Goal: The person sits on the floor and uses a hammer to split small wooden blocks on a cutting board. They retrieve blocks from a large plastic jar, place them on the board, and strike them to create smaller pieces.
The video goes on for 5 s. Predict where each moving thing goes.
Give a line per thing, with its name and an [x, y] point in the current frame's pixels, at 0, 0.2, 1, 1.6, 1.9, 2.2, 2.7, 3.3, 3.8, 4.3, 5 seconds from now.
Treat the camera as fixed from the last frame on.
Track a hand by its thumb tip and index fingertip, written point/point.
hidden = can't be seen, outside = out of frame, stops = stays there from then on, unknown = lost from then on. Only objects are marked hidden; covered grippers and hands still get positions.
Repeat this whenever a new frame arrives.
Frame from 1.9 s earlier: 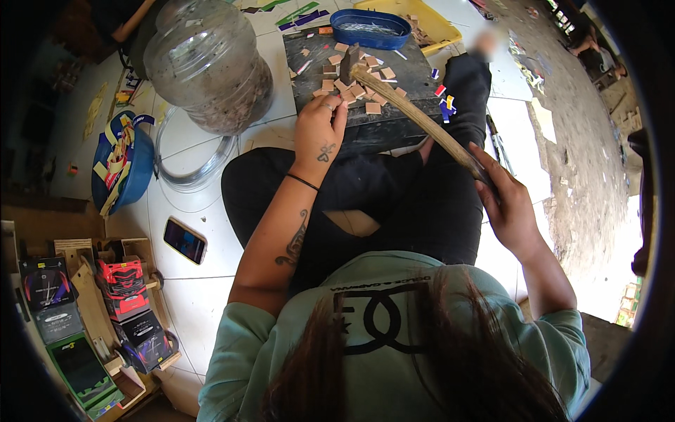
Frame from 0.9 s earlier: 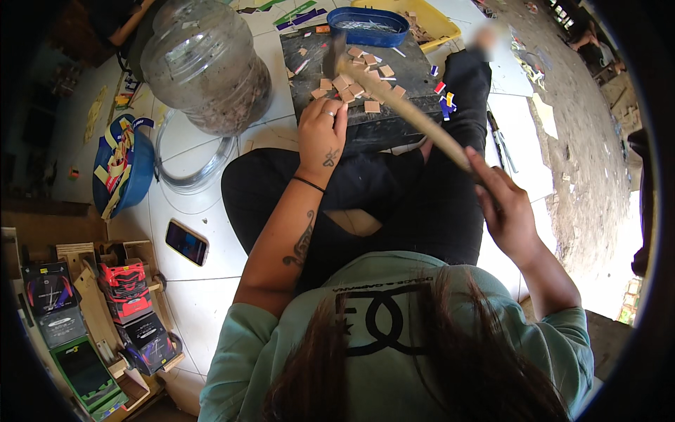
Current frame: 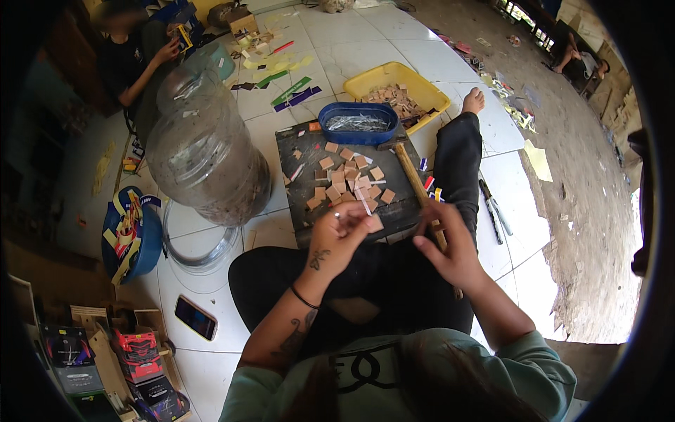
small wooden square with white tube: [372, 220] [390, 179] hidden hidden hidden hidden hidden hidden hidden hidden hidden
small wooden square with white tube: hidden hidden [339, 170] [330, 201] [329, 225] [330, 223] [328, 224] [330, 223] [329, 223] [328, 223] [330, 217]
left hand: [368, 218]/[366, 207] [374, 200]/[370, 189] [343, 183]/[340, 173] [331, 206]/[324, 202] [332, 228]/[325, 222] [332, 227]/[325, 222] [332, 227]/[326, 223] [334, 225]/[329, 221] [333, 225]/[330, 221] [332, 225]/[327, 219] [331, 218]/[326, 220]
right hand: [422, 239]/[426, 203] [404, 177]/[397, 162] [352, 111]/[354, 110] [357, 170]/[356, 169] [332, 208]/[335, 206] [331, 215]/[335, 211] [331, 216]/[332, 213] [331, 215]/[332, 209] [333, 214]/[334, 210] [329, 219]/[331, 214] [441, 227]/[446, 198]

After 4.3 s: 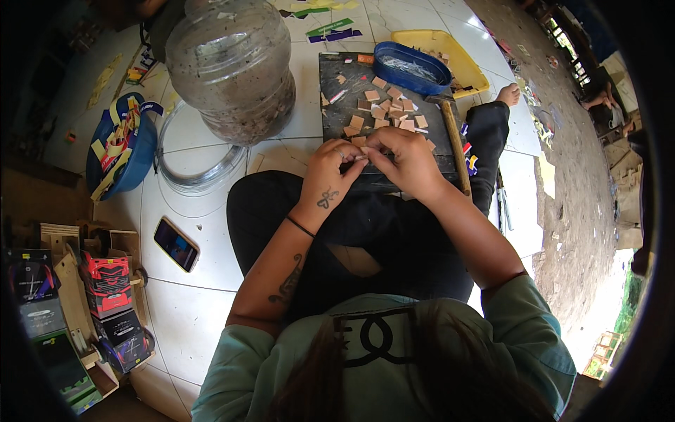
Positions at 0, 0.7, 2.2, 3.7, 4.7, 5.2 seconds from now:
wooden-handled hammer: [459, 154] [460, 156] [450, 169] [444, 177] [429, 201] [452, 173]
small wooden square with white tube: [362, 156] [365, 152] [361, 141] hidden hidden [363, 145]
left hand: [363, 161]/[359, 153] [366, 153]/[360, 154] [359, 142]/[357, 141] [355, 154]/[349, 150] [345, 166]/[352, 154] [362, 156]/[359, 150]
right hand: [368, 151]/[371, 146] [463, 196]/[476, 170] [488, 239]/[485, 200] [471, 239]/[471, 204] [460, 250]/[457, 218] [474, 234]/[477, 200]

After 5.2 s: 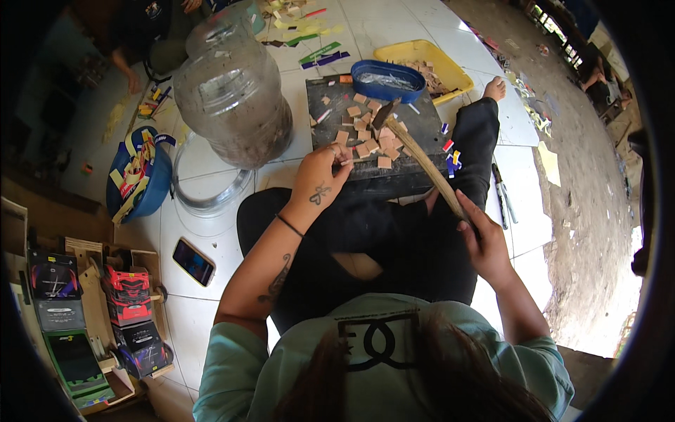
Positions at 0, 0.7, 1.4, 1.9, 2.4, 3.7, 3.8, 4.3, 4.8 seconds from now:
wooden-handled hammer: [429, 169] [414, 175] [411, 175] [409, 182] [413, 170] [435, 162] [434, 162] [420, 159] [420, 159]
small wooden square with white tube: [349, 156] [350, 152] [350, 151] [350, 152] [349, 151] [398, 187] [399, 191] [411, 187] [404, 64]
left hand: [350, 166]/[346, 161] [353, 158]/[348, 159] [352, 157]/[346, 161] [352, 157]/[347, 161] [352, 159]/[346, 160] [397, 178]/[396, 178] [398, 181]/[397, 180] [405, 181]/[405, 176] [350, 118]/[345, 103]
right hand: [463, 224]/[459, 191] [463, 228]/[454, 192] [464, 226]/[450, 189] [461, 228]/[448, 192] [461, 229]/[449, 193] [415, 212]/[433, 173] [412, 213]/[430, 173] [413, 198]/[412, 185] [409, 70]/[404, 63]

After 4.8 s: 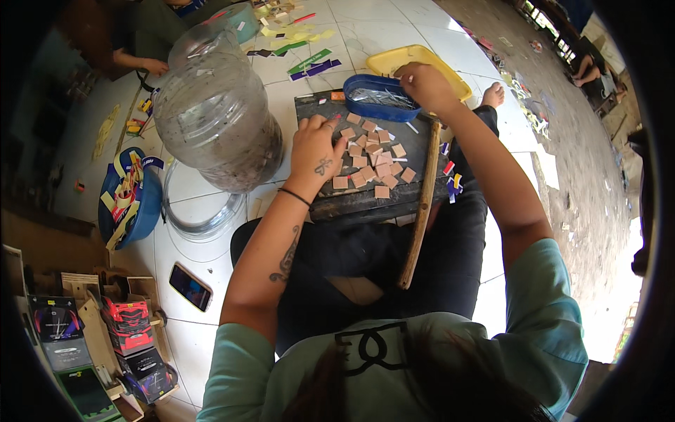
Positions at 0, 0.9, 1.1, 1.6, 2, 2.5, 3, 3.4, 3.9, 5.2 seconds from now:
wooden-handled hammer: [427, 195] [427, 195] [427, 195] [427, 195] [427, 195] [427, 195] [427, 195] [453, 188] [421, 209] [412, 226]
left hand: [343, 139]/[337, 123] [349, 204]/[345, 200] [350, 203]/[346, 199] [350, 204]/[345, 199] [349, 205]/[345, 199] [349, 204]/[345, 200] [353, 198]/[350, 197] stops
right hand: [406, 83]/[400, 75] [380, 164]/[373, 162] [361, 191]/[360, 187] [359, 191]/[359, 186] [357, 193]/[357, 189] [357, 196]/[355, 191] [377, 191]/[388, 166] [456, 219]/[463, 193] [464, 264]/[460, 232] [454, 271]/[450, 242]

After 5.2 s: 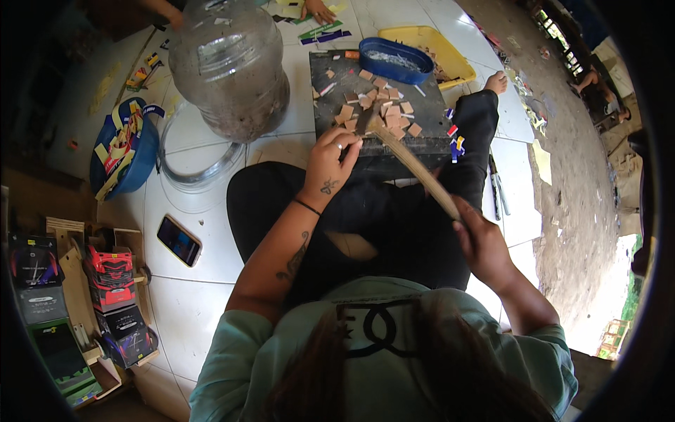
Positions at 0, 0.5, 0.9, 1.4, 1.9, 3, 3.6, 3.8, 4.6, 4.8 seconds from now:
wooden-handled hammer: [420, 172] [457, 146] [445, 145] [438, 158] stops
small wooden square with white tube: [360, 138] [358, 138] [352, 139] [422, 148] [426, 46] hidden hidden hidden hidden hidden
small wooden square with white tube: hidden hidden hidden hidden hidden [339, 120] [344, 126] [355, 146] [361, 149] [360, 147]
short metal wire pin: hidden hidden hidden hidden hidden hidden [418, 59] [399, 85] [364, 136] [362, 138]
left hand: [359, 142]/[356, 142] [358, 143]/[355, 140] [358, 143]/[353, 138] [413, 144]/[414, 132] [349, 122]/[345, 109] [348, 129]/[339, 110] [345, 130]/[341, 123] [356, 148]/[352, 141] [359, 155]/[355, 147] [359, 154]/[356, 147]
right hand: [458, 223]/[455, 192] [470, 206]/[470, 176] [447, 195]/[458, 160] [425, 152]/[419, 139] [428, 47]/[424, 44] [389, 53]/[389, 54] [422, 51]/[420, 51] [404, 77]/[405, 79] [371, 138]/[372, 134] [369, 139]/[371, 136]

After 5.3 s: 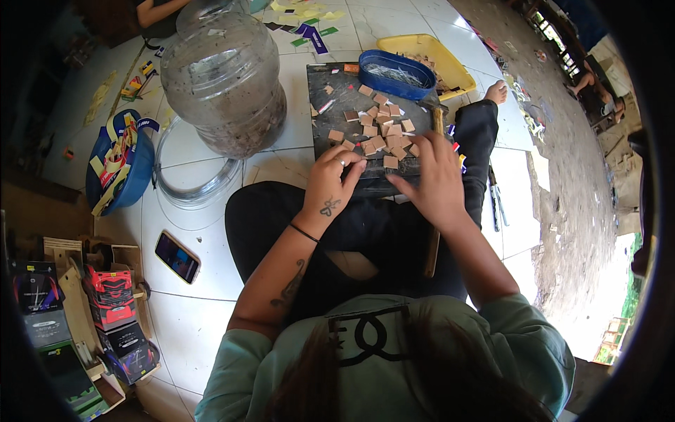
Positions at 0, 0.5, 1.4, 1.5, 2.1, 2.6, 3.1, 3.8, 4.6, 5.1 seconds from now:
wooden-handled hammer: [439, 181] [450, 172] [444, 204] [448, 196] [465, 174] [478, 177] [478, 177] [452, 172] [444, 178] [444, 177]
short metal wire pin: hidden hidden [364, 157] [366, 160] [384, 181] [401, 202] [387, 206] [364, 156] stops
left hand: [363, 163]/[359, 162] [361, 163]/[358, 163] [355, 164]/[353, 163] [356, 163]/[352, 163] [353, 164]/[350, 162] [393, 219]/[393, 216] [386, 218]/[391, 232] [363, 159]/[364, 159] stops
right hand: [401, 177]/[415, 144] [464, 223]/[459, 201] [465, 248]/[463, 217] [463, 248]/[461, 217] [466, 228]/[466, 199] [430, 200]/[437, 174] [394, 192]/[386, 196] [455, 192]/[470, 166] [478, 242]/[476, 211] [472, 226]/[471, 199]

